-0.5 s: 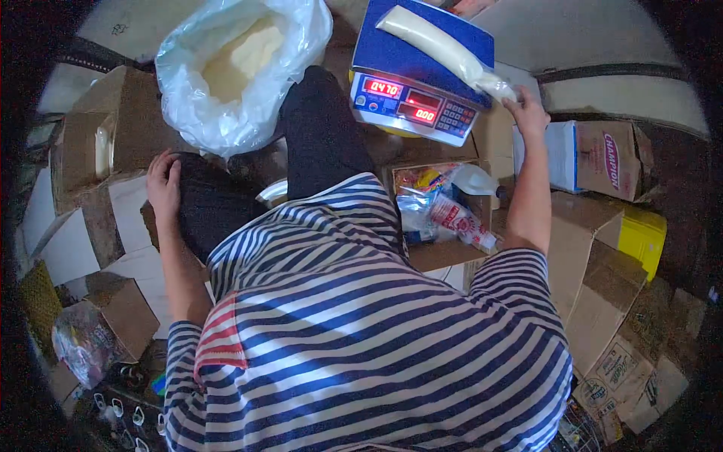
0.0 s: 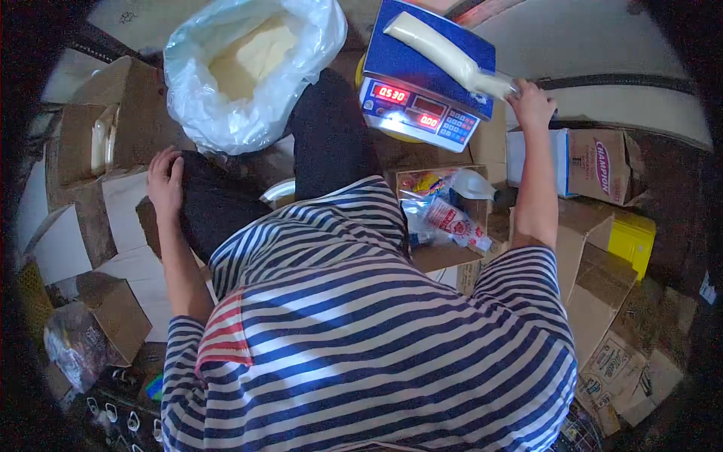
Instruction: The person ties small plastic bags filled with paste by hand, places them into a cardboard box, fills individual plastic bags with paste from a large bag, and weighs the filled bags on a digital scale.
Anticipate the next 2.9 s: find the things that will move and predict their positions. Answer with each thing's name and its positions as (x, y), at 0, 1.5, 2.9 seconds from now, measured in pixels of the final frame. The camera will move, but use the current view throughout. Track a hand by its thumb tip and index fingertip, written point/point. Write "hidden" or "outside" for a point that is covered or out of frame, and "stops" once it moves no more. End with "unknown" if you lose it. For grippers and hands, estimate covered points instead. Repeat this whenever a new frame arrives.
right hand: (509, 99)/(516, 80) (511, 112)/(522, 102) (509, 117)/(519, 107)

